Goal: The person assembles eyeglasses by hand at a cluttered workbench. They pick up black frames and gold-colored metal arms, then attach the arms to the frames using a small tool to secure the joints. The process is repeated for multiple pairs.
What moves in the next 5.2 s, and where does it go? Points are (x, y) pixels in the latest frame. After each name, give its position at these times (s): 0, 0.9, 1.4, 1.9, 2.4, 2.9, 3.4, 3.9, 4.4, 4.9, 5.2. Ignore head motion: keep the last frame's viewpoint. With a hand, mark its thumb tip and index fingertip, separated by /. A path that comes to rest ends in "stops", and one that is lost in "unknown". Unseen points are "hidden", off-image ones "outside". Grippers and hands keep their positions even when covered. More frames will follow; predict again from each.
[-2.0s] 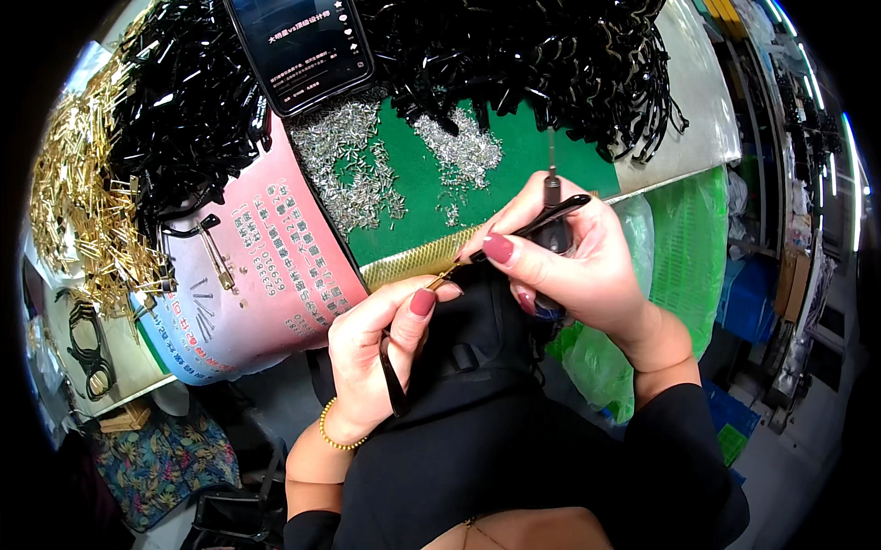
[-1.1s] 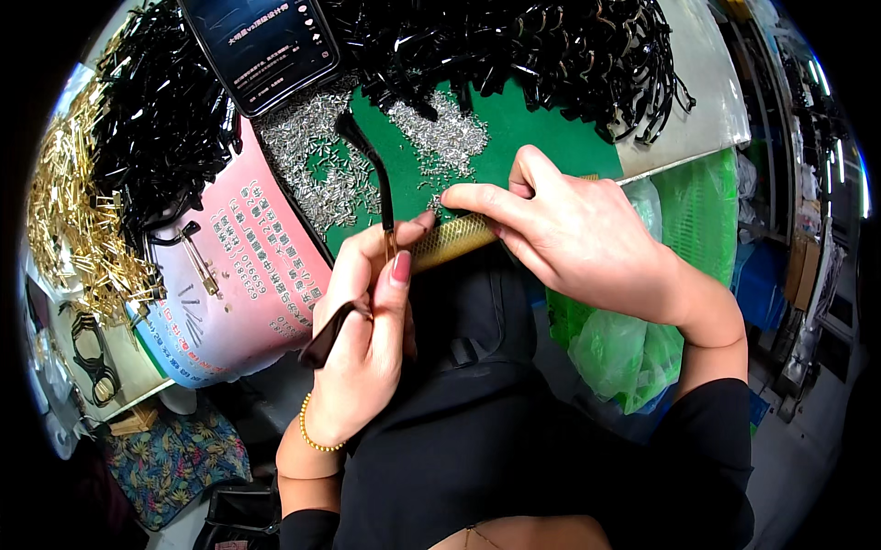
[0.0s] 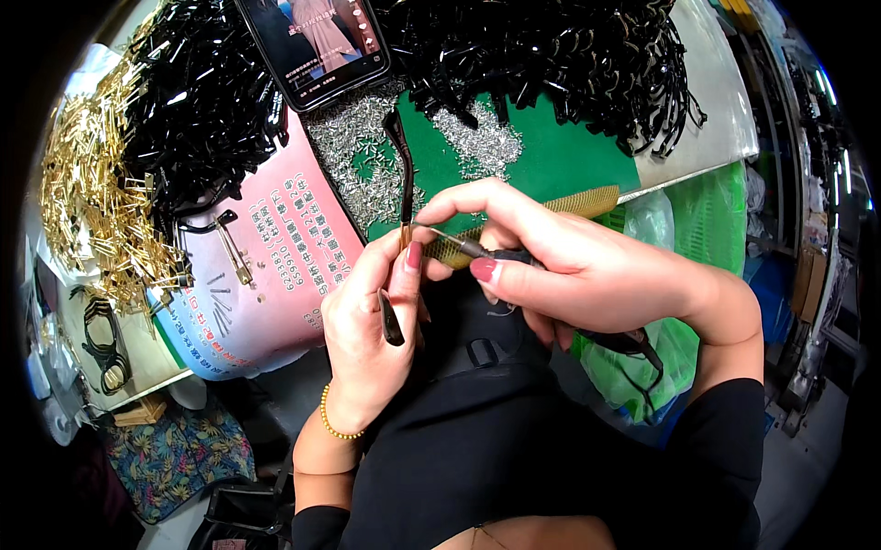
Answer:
small black electric screwdriver: (512, 261) (697, 226) (576, 296) (537, 279) (503, 265) (472, 252) (443, 244) (442, 238) (432, 231) (422, 218) (420, 228)
gold temple arm with black tip: (406, 217) (146, 225) (162, 347) (275, 218) (261, 238) (275, 224) (296, 229) (308, 206) (306, 207) (312, 201) (294, 194)
gold temple arm with black tip: (388, 313) (164, 281) (208, 400) (301, 322) hidden hidden hidden hidden hidden hidden hidden
black eyeglass frame front: hidden (683, 131) (500, 310) (370, 332) (369, 327) (360, 339) (355, 338) (360, 341) (366, 338) (363, 336) (362, 333)
left hand: (411, 255)/(420, 230) (182, 231)/(192, 206) (199, 328)/(186, 281) (327, 252)/(343, 231) (303, 254)/(326, 228) (303, 241)/(307, 218) (315, 243)/(323, 234) (321, 245)/(326, 227) (322, 236)/(319, 228) (323, 237)/(322, 230) (303, 224)/(313, 203)
right hand: (503, 272)/(446, 218) (682, 124)/(685, 144) (552, 258)/(543, 266) (510, 242)/(456, 210) (492, 237)/(439, 201) (475, 279)/(389, 253) (457, 269)/(375, 256) (449, 268)/(375, 253) (445, 252)/(356, 241) (412, 240)/(358, 218) (433, 227)/(389, 198)

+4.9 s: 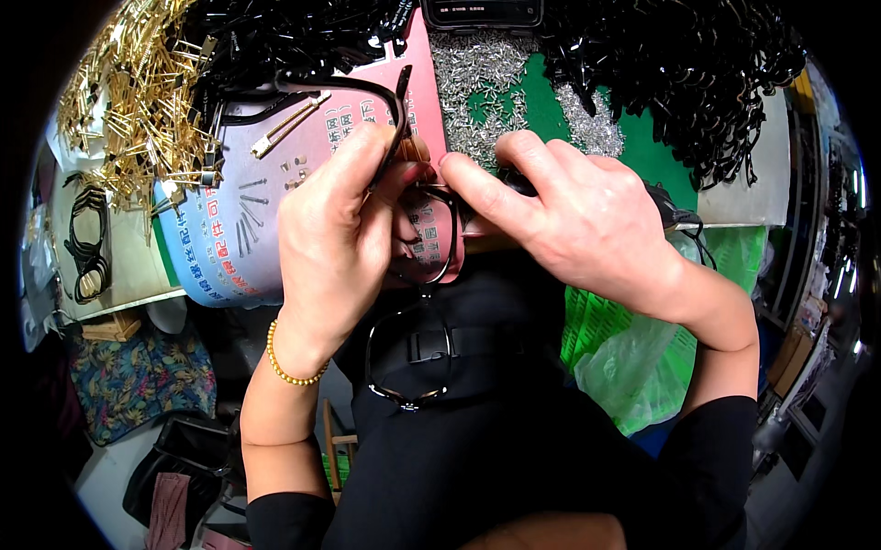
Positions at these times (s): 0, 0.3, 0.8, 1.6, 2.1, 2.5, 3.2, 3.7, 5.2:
small black electric screwdriver: (520, 183) (514, 192) (519, 214) (526, 251) (645, 243) (645, 239) (651, 239) (644, 233) (588, 221)
gold temple arm with black tip: (401, 126) (381, 113) (293, 11) (285, 2) outside outside outside outside hidden
gold temple arm with black tip: hidden hidden (180, 178) (372, 354) (349, 316) (351, 322) (348, 308) (329, 279) hidden
black eyeglass frame front: (421, 291) (420, 287) (386, 158) (386, 143) (383, 130) (382, 130) (391, 123) (392, 120) hidden
left hand: (402, 169)/(407, 160) (386, 147)/(404, 129) (168, 191)/(228, 131) (404, 290)/(387, 297) (403, 268)/(379, 258) (399, 275)/(381, 260) (391, 261)/(378, 243) (379, 270)/(379, 250) (110, 212)/(80, 229)
right hand: (496, 202)/(454, 160) (523, 196)/(496, 150) (576, 226)/(533, 180) (525, 267)/(451, 235) (515, 260)/(430, 230) (521, 260)/(433, 237) (521, 259)/(438, 231) (520, 258)/(433, 233) (592, 173)/(559, 175)

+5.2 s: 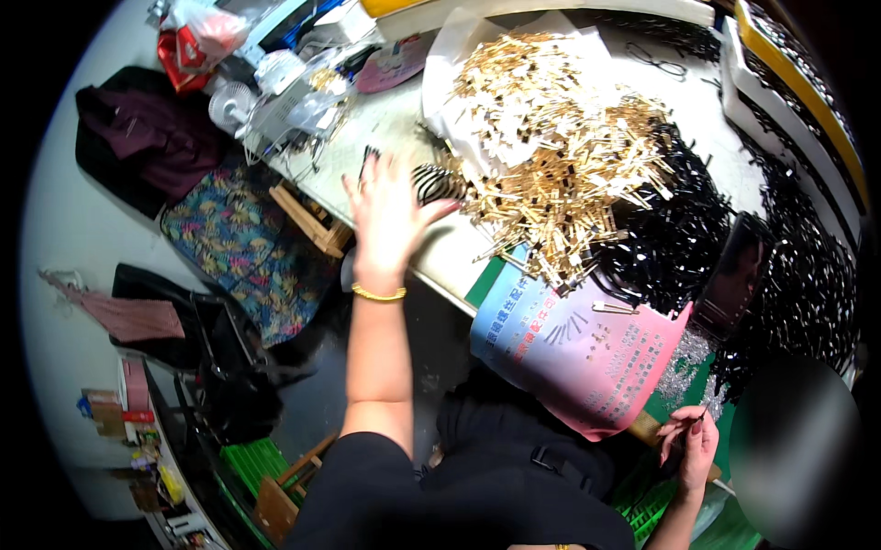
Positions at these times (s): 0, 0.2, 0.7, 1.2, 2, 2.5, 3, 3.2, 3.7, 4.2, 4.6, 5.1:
small black electric screwdriver: (677, 447) (666, 459) hidden hidden (745, 389) (702, 468) (678, 472) (656, 487) (665, 477) (674, 468) (681, 460) (687, 458)
stack of assembled eyeglasses: (424, 183) (410, 196) (774, 523) (799, 476) (791, 473) stops
gold metal temple arm: (614, 308) (614, 308) (614, 308) (614, 308) (614, 308) (632, 379) (642, 445) (625, 468) (665, 431) (666, 411) stops
curved black plastic temple tip: hidden hidden hidden hidden hidden (683, 445) (659, 454) (642, 476) (697, 415) (694, 376) (692, 386) (696, 391)
left hand: (444, 195)/(411, 168) (414, 221)/(383, 201) (753, 517)/(778, 491) (784, 513)/(800, 484) (595, 291)/(593, 290) (635, 384)/(643, 373) (626, 447)/(635, 444) (614, 466)/(617, 462) (650, 434)/(673, 418) (660, 416)/(668, 401) (650, 417)/(659, 411) (649, 420)/(663, 407)
right hand: (696, 422)/(679, 416) (676, 422)/(661, 417) (661, 383)/(641, 392) (679, 385)/(658, 385) (742, 389)/(747, 384) (683, 454)/(686, 439) (656, 465)/(662, 452) (643, 482)/(656, 476) (691, 463)/(698, 434) (691, 463)/(696, 432) (677, 461)/(674, 424) (681, 454)/(679, 417)

